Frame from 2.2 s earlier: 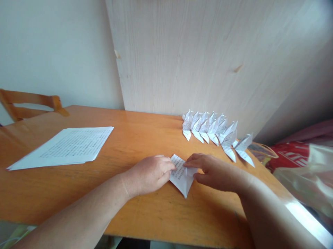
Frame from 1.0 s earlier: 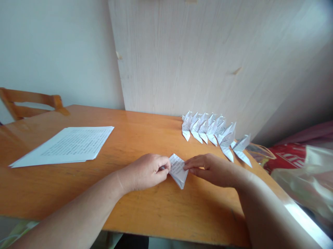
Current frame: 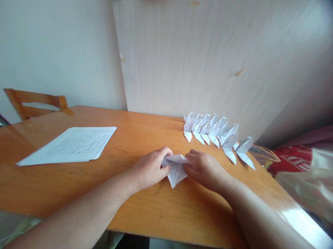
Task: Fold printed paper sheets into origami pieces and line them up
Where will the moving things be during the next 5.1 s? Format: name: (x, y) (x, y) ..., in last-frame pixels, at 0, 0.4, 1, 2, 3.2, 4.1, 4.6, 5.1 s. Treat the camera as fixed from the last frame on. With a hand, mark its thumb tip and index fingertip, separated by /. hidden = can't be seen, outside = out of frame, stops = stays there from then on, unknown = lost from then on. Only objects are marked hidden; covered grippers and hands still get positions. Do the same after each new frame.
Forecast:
left hand: (170, 167)/(172, 161) (170, 162)/(169, 164) (168, 160)/(169, 163) (167, 160)/(170, 162) (166, 155)/(167, 158) (173, 159)/(174, 163) (174, 153)/(172, 159) (170, 154)/(169, 157)
right hand: (188, 166)/(191, 170) (184, 166)/(183, 166) (184, 162)/(186, 164) (187, 163)/(188, 163) (185, 161)/(187, 162) (185, 160)/(187, 162) (185, 160)/(187, 161) (182, 160)/(186, 163)

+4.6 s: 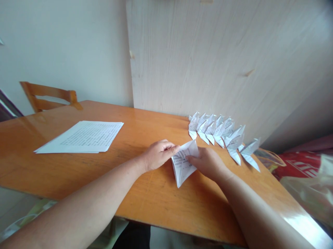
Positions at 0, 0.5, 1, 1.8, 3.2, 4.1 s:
left hand: (180, 149)/(177, 155) (176, 151)/(175, 153) (168, 145)/(169, 149) (174, 154)/(174, 154) (174, 159)/(174, 157) (174, 159)/(174, 158)
right hand: (189, 157)/(191, 159) (187, 157)/(190, 161) (187, 155)/(191, 161) (187, 155)/(190, 160) (187, 155)/(190, 157) (178, 149)/(184, 148)

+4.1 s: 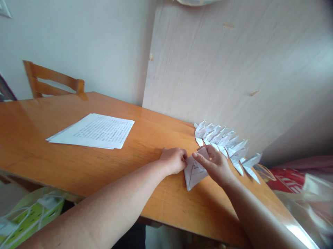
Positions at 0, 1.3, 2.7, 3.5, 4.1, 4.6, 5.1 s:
folded printed paper origami piece: (196, 170) (197, 169) (194, 168) (193, 170) (193, 173) (196, 170) (193, 178)
left hand: (185, 164)/(186, 162) (188, 162)/(185, 162) (187, 162)/(185, 160) (197, 174)/(190, 164) (193, 173)/(192, 167) (187, 166)/(194, 173) (183, 164)/(187, 169)
right hand: (195, 154)/(198, 154) (215, 176)/(214, 178) (202, 167)/(207, 172) (196, 166)/(200, 160) (196, 159)/(192, 152) (203, 161)/(204, 163) (203, 179)/(207, 183)

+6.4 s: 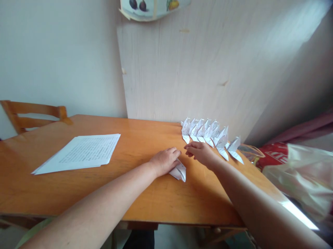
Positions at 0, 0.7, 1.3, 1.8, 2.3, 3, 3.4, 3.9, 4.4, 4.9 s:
left hand: (179, 163)/(180, 157) (182, 166)/(179, 145) (176, 165)/(177, 167) (173, 166)/(176, 167) (174, 167)/(177, 167) (173, 166)/(177, 167) (180, 169)/(176, 166) (181, 174)/(177, 162) (182, 173)/(177, 163) (181, 177)/(177, 164)
right hand: (188, 150)/(185, 151) (181, 158)/(176, 161) (181, 164)/(179, 165) (188, 159)/(187, 160) (184, 175)/(185, 175) (187, 183)/(188, 189) (187, 193)/(188, 199) (186, 197)/(186, 202) (190, 190)/(186, 183) (186, 187)/(187, 185)

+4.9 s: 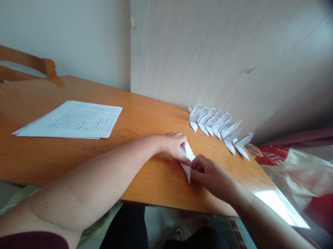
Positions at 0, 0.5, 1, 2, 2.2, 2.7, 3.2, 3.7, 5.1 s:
left hand: (188, 164)/(184, 149) (185, 168)/(185, 150) (183, 169)/(185, 151) (180, 170)/(185, 152) (179, 169)/(185, 152) (178, 170)/(185, 152) (182, 173)/(185, 151) (180, 167)/(185, 151) (178, 156)/(179, 150)
right hand: (192, 173)/(193, 172) (187, 174)/(192, 174) (188, 178)/(191, 175) (188, 181)/(190, 175) (188, 183)/(191, 175) (188, 184)/(190, 175) (192, 171)/(193, 172) (186, 180)/(181, 165) (190, 182)/(183, 168)

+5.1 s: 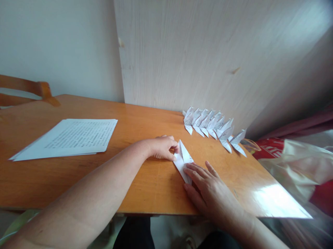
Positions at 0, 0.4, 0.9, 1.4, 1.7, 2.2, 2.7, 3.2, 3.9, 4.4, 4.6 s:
left hand: (175, 161)/(176, 155) (177, 156)/(176, 155) (178, 157)/(191, 158) (184, 170)/(192, 163) (183, 172)/(192, 163) (183, 175)/(190, 163) (183, 176)/(191, 162) (183, 176)/(190, 161) (182, 174)/(191, 167) (183, 174)/(191, 165) (183, 175)/(191, 164)
right hand: (189, 186)/(182, 173) (189, 185)/(182, 171) (189, 185)/(183, 173) (189, 186)/(183, 171) (195, 186)/(185, 171) (198, 194)/(184, 176) (191, 201)/(183, 178) (191, 209)/(184, 182) (197, 192)/(192, 170) (193, 190)/(188, 169) (193, 196)/(189, 173)

